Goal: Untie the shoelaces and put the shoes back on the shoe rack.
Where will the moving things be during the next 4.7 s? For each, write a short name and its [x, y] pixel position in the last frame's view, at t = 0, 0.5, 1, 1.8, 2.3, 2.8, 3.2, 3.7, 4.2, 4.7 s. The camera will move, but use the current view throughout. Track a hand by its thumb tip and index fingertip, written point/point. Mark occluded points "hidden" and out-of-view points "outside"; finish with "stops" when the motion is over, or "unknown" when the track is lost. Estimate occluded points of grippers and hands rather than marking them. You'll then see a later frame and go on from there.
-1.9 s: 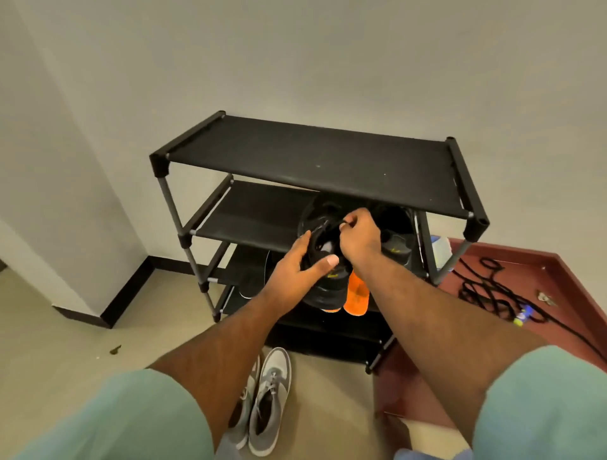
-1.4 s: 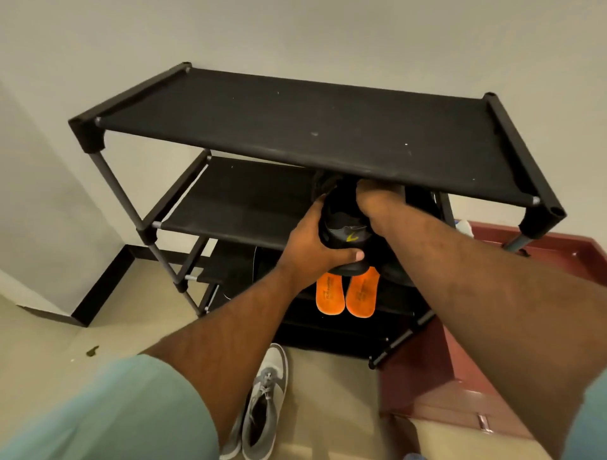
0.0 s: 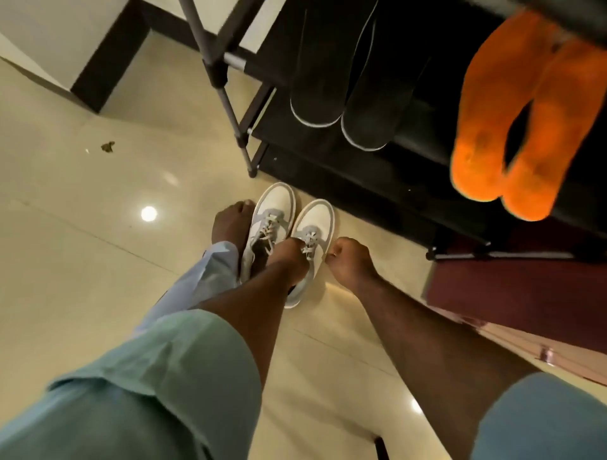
white and grey sneaker: [310, 247] [310, 248] [407, 336] outside outside outside outside outside outside outside
left hand: [302, 257]/[303, 246] [289, 254]/[284, 253] [415, 400]/[416, 385] outside outside outside outside outside outside outside
right hand: [327, 256]/[328, 255] [313, 256]/[317, 251] [454, 363]/[447, 360] outside outside outside outside outside outside outside

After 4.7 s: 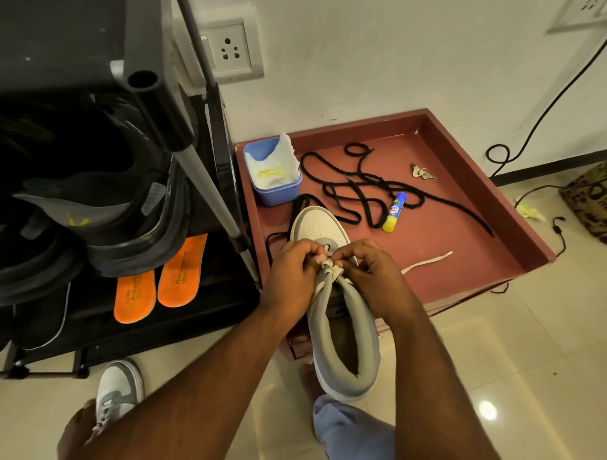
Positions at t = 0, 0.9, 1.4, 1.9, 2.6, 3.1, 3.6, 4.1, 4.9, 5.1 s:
left hand: [317, 258]/[327, 260] [313, 250]/[320, 255] [325, 252]/[332, 255] [326, 253]/[329, 263] [319, 254]/[326, 260] [320, 263]/[326, 262] [323, 262]/[327, 266] [314, 272]/[328, 263] [314, 264]/[314, 262] [326, 274]/[332, 268]
right hand: [335, 262]/[330, 259] [337, 254]/[334, 255] [345, 245]/[339, 246] [340, 250]/[335, 252] [337, 256]/[334, 252] [342, 262]/[346, 254] [338, 262]/[335, 266] [342, 267]/[337, 258] [351, 260]/[354, 254] [348, 277]/[340, 267]

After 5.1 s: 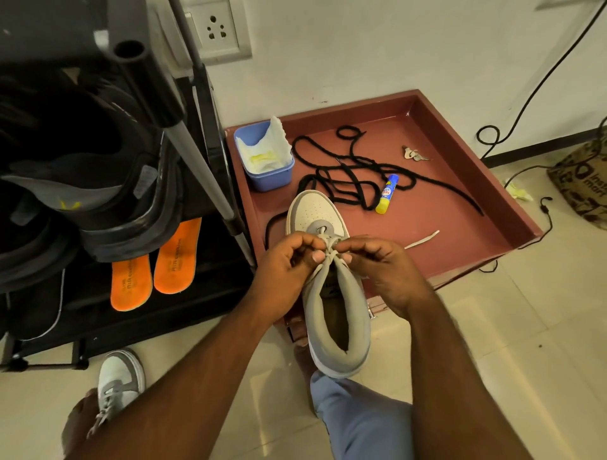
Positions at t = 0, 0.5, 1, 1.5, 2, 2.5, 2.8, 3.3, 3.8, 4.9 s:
white and grey sneaker: [331, 283] [332, 283] [330, 282] [330, 281] [327, 271] [321, 280] [320, 282] [318, 282] [319, 284] outside
left hand: [321, 255]/[327, 249] [325, 255]/[329, 254] [312, 242]/[320, 254] [306, 246]/[316, 240] [314, 239]/[324, 239] [308, 272]/[312, 282] [307, 268]/[292, 223] [224, 303]/[231, 300] [214, 288]/[222, 294] unknown
right hand: [343, 258]/[335, 248] [339, 244]/[335, 250] [339, 251]/[334, 244] [344, 249]/[342, 242] [346, 233]/[339, 232] [339, 234]/[334, 237] [348, 266]/[338, 257] [383, 272]/[383, 262] [395, 258]/[393, 255] unknown

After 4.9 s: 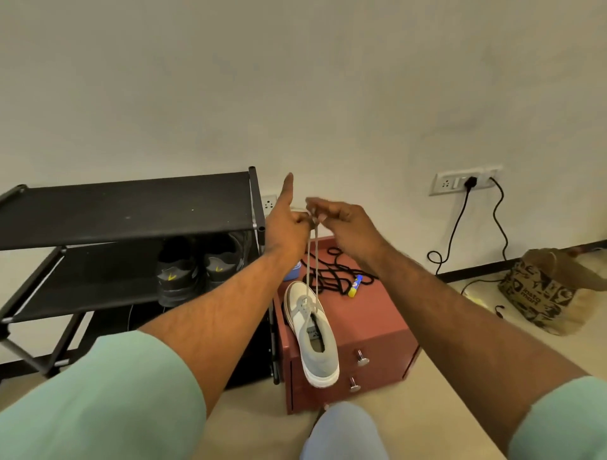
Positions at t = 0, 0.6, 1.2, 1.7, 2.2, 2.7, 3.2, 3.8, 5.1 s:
left hand: [310, 222]/[286, 176] [304, 318]/[305, 314] [313, 312]/[314, 308] [305, 340]/[309, 329] [303, 327]/[309, 316] [310, 335]/[312, 326] [307, 335]/[307, 337] [307, 336]/[308, 325] [311, 316]/[316, 313]
right hand: [323, 216]/[309, 199] [317, 270]/[317, 267] [325, 343]/[314, 344] [328, 326]/[323, 325] [319, 332]/[316, 337] [315, 333]/[312, 325] [318, 334]/[310, 320] [317, 320]/[315, 318] [316, 322]/[317, 312]

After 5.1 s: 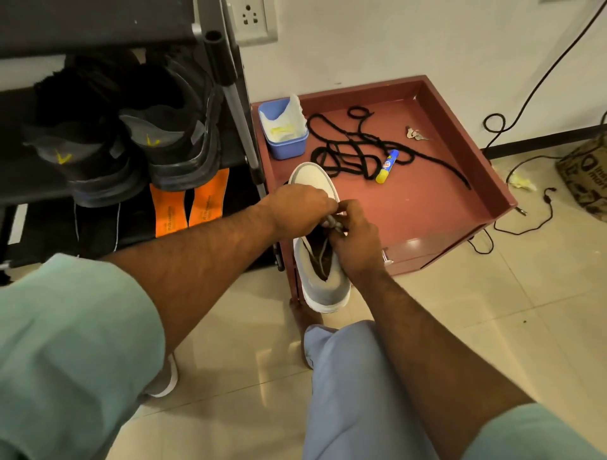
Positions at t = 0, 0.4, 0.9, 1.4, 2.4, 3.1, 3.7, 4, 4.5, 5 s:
white and grey sneaker: [319, 239] [324, 247] [154, 375] outside [7, 148] stops
white and grey sneaker: [163, 377] [163, 377] [163, 377] [163, 377] [163, 377] [147, 340] [161, 347] [189, 346] [319, 299] [328, 240]
left hand: [324, 215]/[331, 210] [331, 229]/[311, 189] [49, 327]/[84, 370] outside [1, 300]/[10, 288] [139, 362]/[124, 340] [133, 352]/[141, 349] [155, 335]/[153, 350] [255, 271]/[279, 275] [326, 225]/[328, 195]
right hand: [330, 224]/[332, 209] [337, 226]/[327, 222] [114, 355]/[127, 344] outside outside [136, 359]/[146, 337] [154, 344]/[151, 339] [196, 335]/[193, 335] [355, 279]/[355, 285] [344, 230]/[352, 218]

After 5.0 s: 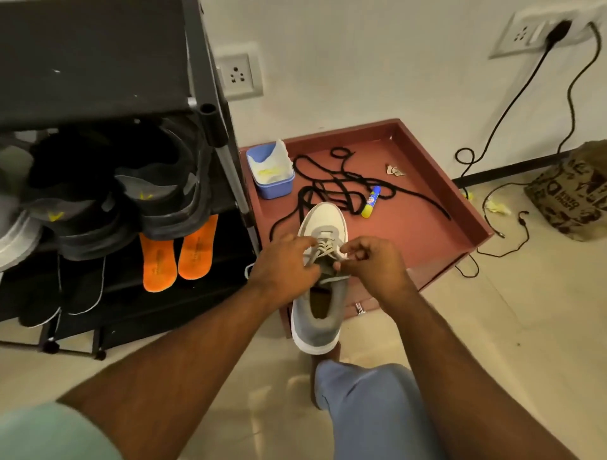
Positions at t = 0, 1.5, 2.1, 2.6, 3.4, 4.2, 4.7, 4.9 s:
white and grey sneaker: [320, 277] [317, 268] [315, 267] [321, 270] [320, 263] stops
left hand: [317, 264]/[317, 234] [312, 236]/[315, 243] [315, 239]/[319, 239] [311, 238]/[318, 246] [310, 239]/[311, 236] [297, 230]/[304, 238] [290, 222]/[300, 228] [289, 225]/[295, 229]
right hand: [335, 268]/[341, 256] [330, 234]/[326, 238] [325, 241]/[322, 239] [335, 236]/[331, 237] [333, 247]/[336, 238] [334, 232]/[330, 231] [338, 231]/[335, 234] [340, 231]/[338, 234]

